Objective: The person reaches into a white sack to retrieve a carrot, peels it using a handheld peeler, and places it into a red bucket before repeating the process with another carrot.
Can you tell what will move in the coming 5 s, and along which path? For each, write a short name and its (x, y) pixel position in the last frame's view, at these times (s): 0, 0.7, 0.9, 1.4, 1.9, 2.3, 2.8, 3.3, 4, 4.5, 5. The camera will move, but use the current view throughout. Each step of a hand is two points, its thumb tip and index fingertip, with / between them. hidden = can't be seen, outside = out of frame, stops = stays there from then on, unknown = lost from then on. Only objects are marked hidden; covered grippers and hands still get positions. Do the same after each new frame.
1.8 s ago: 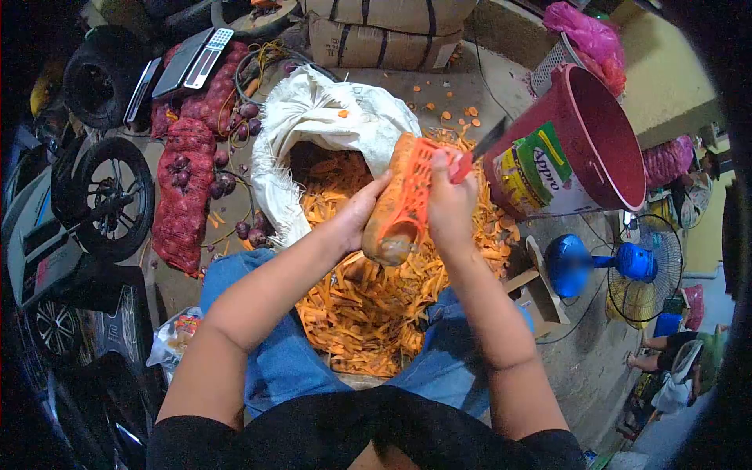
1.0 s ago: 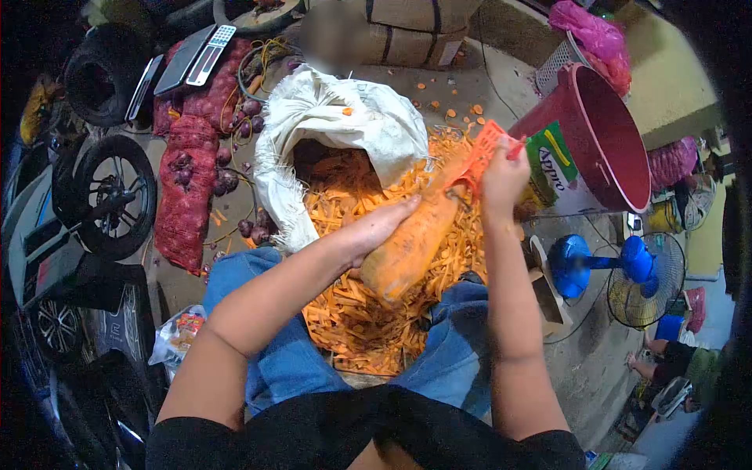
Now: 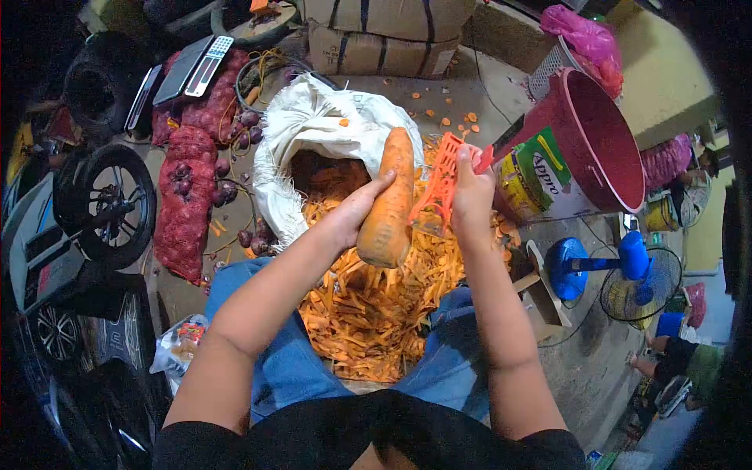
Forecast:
orange plastic peeler: (442, 181) (449, 214) (440, 208) (441, 206) (448, 200) stops
red-handled knife: (493, 149) (494, 191) (477, 183) (481, 179) (495, 176) (497, 175) (497, 175) stops
left hand: (393, 174)/(409, 190) (402, 189)/(412, 206) (397, 186)/(408, 201) (384, 174)/(402, 191) (382, 177)/(400, 194) (386, 179)/(400, 195) stops
right hand: (468, 147)/(456, 151) (476, 186)/(473, 188) (460, 182)/(460, 187) (464, 175)/(457, 180) (472, 174)/(459, 185) (474, 172)/(461, 180) (475, 173)/(462, 180) (474, 171)/(463, 181) (474, 174)/(462, 185) (472, 172)/(460, 177) (469, 173)/(456, 174)

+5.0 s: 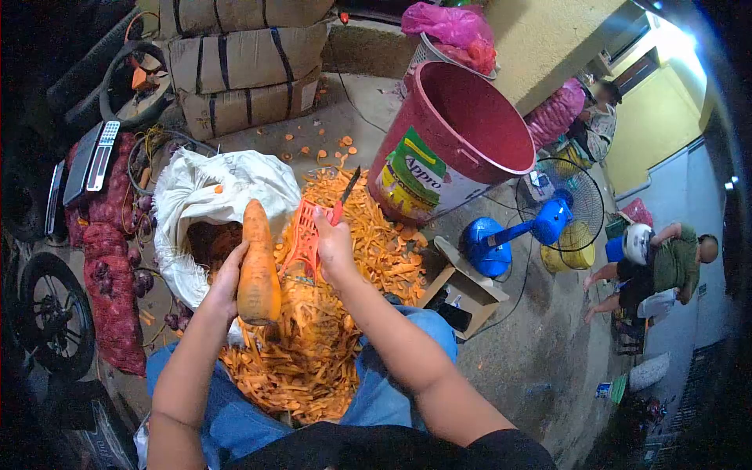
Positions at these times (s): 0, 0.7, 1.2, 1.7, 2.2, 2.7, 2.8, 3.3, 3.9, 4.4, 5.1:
large carrot: (259, 264) (259, 263) (269, 258) (278, 254) (284, 255) (302, 294) (302, 300) (283, 301) (269, 268) (269, 258) (269, 258)
orange plastic peeler: (305, 237) (310, 233) (330, 229) (296, 243) (299, 248) (333, 216) (345, 208) (374, 199) (337, 212) (294, 247) (284, 257)
red-handled knife: (341, 202) (345, 198) (363, 195) (333, 201) (327, 209) (367, 190) (381, 185) (413, 186) (383, 183) (329, 199) (322, 214)
left hand: (249, 242)/(269, 251) (249, 240)/(270, 248) (257, 235)/(282, 243) (263, 229)/(293, 229) (268, 233)/(294, 236) (295, 265)/(315, 276) (294, 272)/(316, 283) (274, 278)/(296, 283) (258, 244)/(284, 254) (259, 238)/(280, 243) (256, 236)/(281, 236)
right hand: (318, 207)/(308, 213) (320, 206)/(312, 210) (339, 192)/(327, 196) (309, 206)/(306, 215) (311, 210)/(313, 225) (352, 189)/(351, 199) (363, 184)/(361, 194) (393, 179)/(386, 188) (357, 183)/(352, 188) (301, 210)/(299, 216) (292, 222)/(292, 222)

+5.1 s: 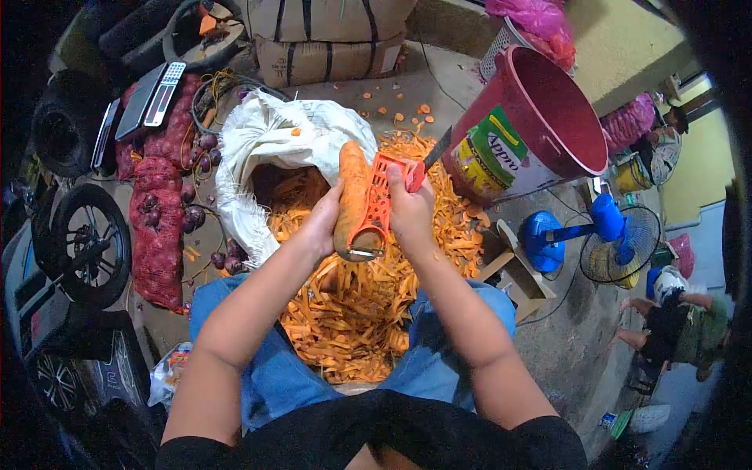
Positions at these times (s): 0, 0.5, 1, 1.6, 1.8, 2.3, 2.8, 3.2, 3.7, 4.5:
large carrot: (354, 203) (361, 207) (372, 245) (360, 263) (348, 238) (339, 215) (337, 202) (345, 201) (360, 217) (358, 255)
orange plastic peeler: (377, 202) (380, 201) (419, 172) (455, 158) (435, 154) (415, 166) (364, 197) (362, 206) (386, 186) (437, 158)
red-handled knife: (424, 166) (417, 165) (460, 147) (499, 149) (486, 142) (461, 142) (413, 156) (407, 165) (423, 157) (482, 139)
left hand: (345, 178)/(370, 183) (352, 182)/(376, 192) (367, 211)/(386, 229) (352, 233)/(372, 237) (342, 216)/(358, 217) (332, 190)/(347, 186) (325, 176)/(352, 181) (334, 177)/(361, 186) (346, 188)/(371, 201) (353, 228)/(373, 245)
right hand: (394, 167)/(390, 169) (399, 167)/(398, 177) (441, 146)/(439, 155) (477, 141)/(470, 149) (461, 136)/(453, 141) (437, 140)/(432, 144) (381, 159)/(375, 167) (379, 168)/(376, 172) (403, 157)/(401, 165) (464, 134)/(460, 145)

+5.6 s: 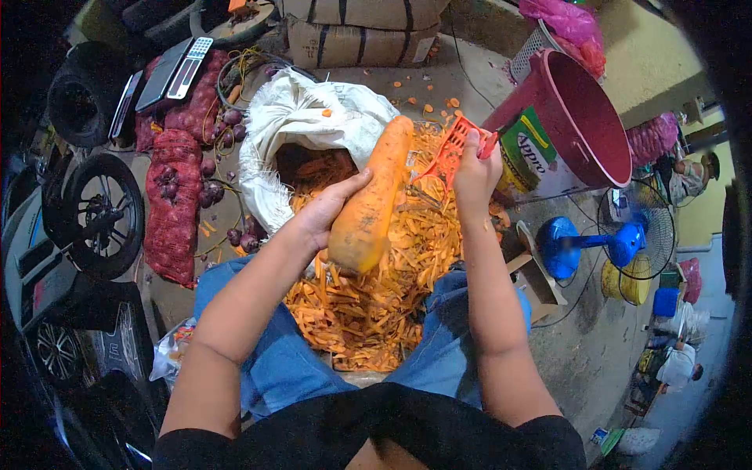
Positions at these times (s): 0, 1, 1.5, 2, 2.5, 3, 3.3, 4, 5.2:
large carrot: (374, 199) (381, 194) (381, 197) (380, 193) (382, 192) (387, 212) (377, 199) (384, 198) (395, 250)
orange plastic peeler: (449, 154) (404, 188) (403, 188) (400, 190) (404, 186) (456, 156) (407, 183) (404, 192) (488, 152)
red-handled knife: (493, 137) (453, 152) (444, 148) (447, 149) (445, 146) (508, 138) (460, 143) (443, 152) (530, 152)
left hand: (368, 167)/(391, 181) (367, 163)/(393, 171) (368, 166)/(395, 173) (370, 163)/(398, 173) (376, 164)/(400, 176) (381, 181)/(401, 201) (371, 168)/(400, 180) (378, 169)/(402, 179) (393, 224)/(409, 237)
right hand: (473, 133)/(470, 136) (428, 150)/(422, 160) (421, 151)/(417, 161) (420, 150)/(416, 162) (425, 148)/(420, 158) (480, 130)/(468, 154) (430, 145)/(423, 161) (424, 152)/(421, 164) (509, 142)/(501, 147)

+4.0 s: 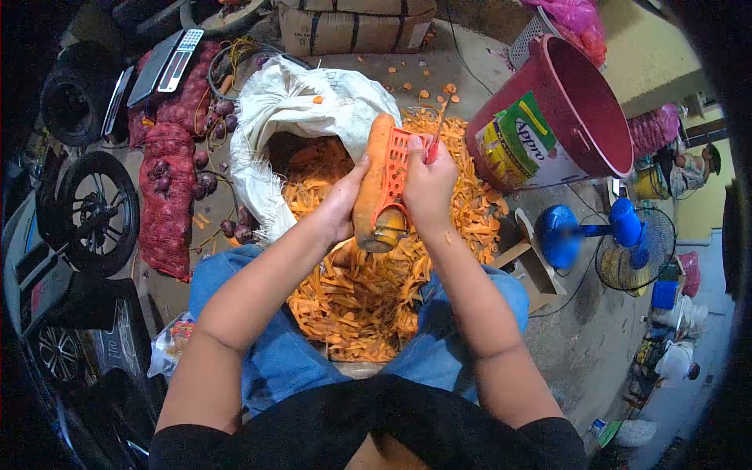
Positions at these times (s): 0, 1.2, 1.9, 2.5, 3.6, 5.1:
large carrot: (375, 186) (385, 241) (368, 194) (366, 185) (396, 257) (366, 178)
orange plastic peeler: (395, 180) (485, 138) (447, 144) (395, 176) (485, 139) (390, 178)
red-handled knife: (436, 137) (529, 138) (497, 124) (456, 138) (530, 130) (445, 138)
left hand: (367, 156)/(394, 166) (382, 214)/(401, 227) (359, 165)/(387, 182) (358, 152)/(394, 163) (393, 239)/(411, 233) (355, 148)/(388, 157)
right hand: (415, 137)/(412, 150) (507, 127)/(498, 133) (474, 118)/(468, 123) (416, 140)/(410, 145) (504, 125)/(500, 131) (408, 141)/(405, 145)

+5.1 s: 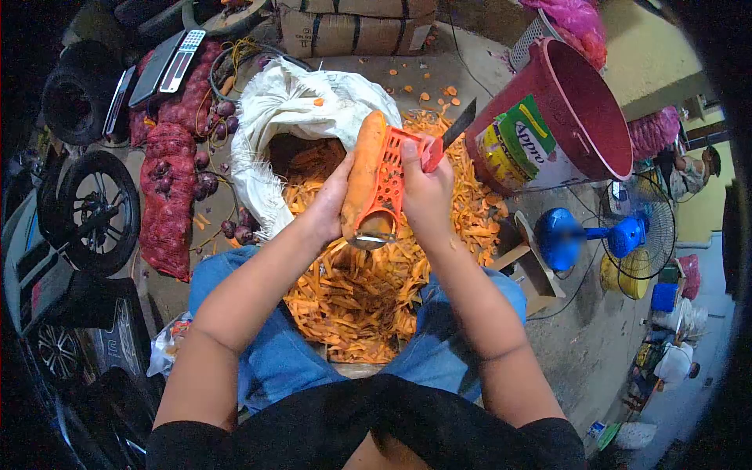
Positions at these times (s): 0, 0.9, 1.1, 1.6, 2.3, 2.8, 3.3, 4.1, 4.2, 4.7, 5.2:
large carrot: (365, 181) (369, 185) (367, 185) (382, 222) (364, 200) (388, 231) (367, 203) (364, 201) (365, 200) (376, 212) (369, 194)
orange plastic peeler: (389, 181) (392, 179) (393, 178) (419, 156) (392, 177) (483, 144) (374, 195) (390, 204) (386, 203) (464, 143) (385, 193)
red-handled knife: (444, 142) (437, 138) (436, 138) (461, 134) (451, 138) (522, 141) (418, 152) (451, 175) (440, 170) (515, 136) (432, 155)
left hand: (354, 152)/(387, 160) (357, 153)/(388, 161) (354, 154)/(383, 161) (376, 187)/(399, 209) (353, 167)/(384, 180) (377, 194)/(397, 214) (363, 169)/(387, 185) (361, 163)/(391, 178) (358, 162)/(390, 177) (370, 173)/(396, 194) (359, 159)/(387, 171)
right hand: (407, 144)/(405, 149) (413, 141)/(411, 155) (411, 142)/(409, 154) (444, 130)/(444, 137) (420, 138)/(410, 147) (508, 132)/(502, 137) (399, 153)/(399, 155) (419, 166)/(409, 173) (413, 164)/(404, 171) (490, 126)/(481, 131) (410, 151)/(405, 160)

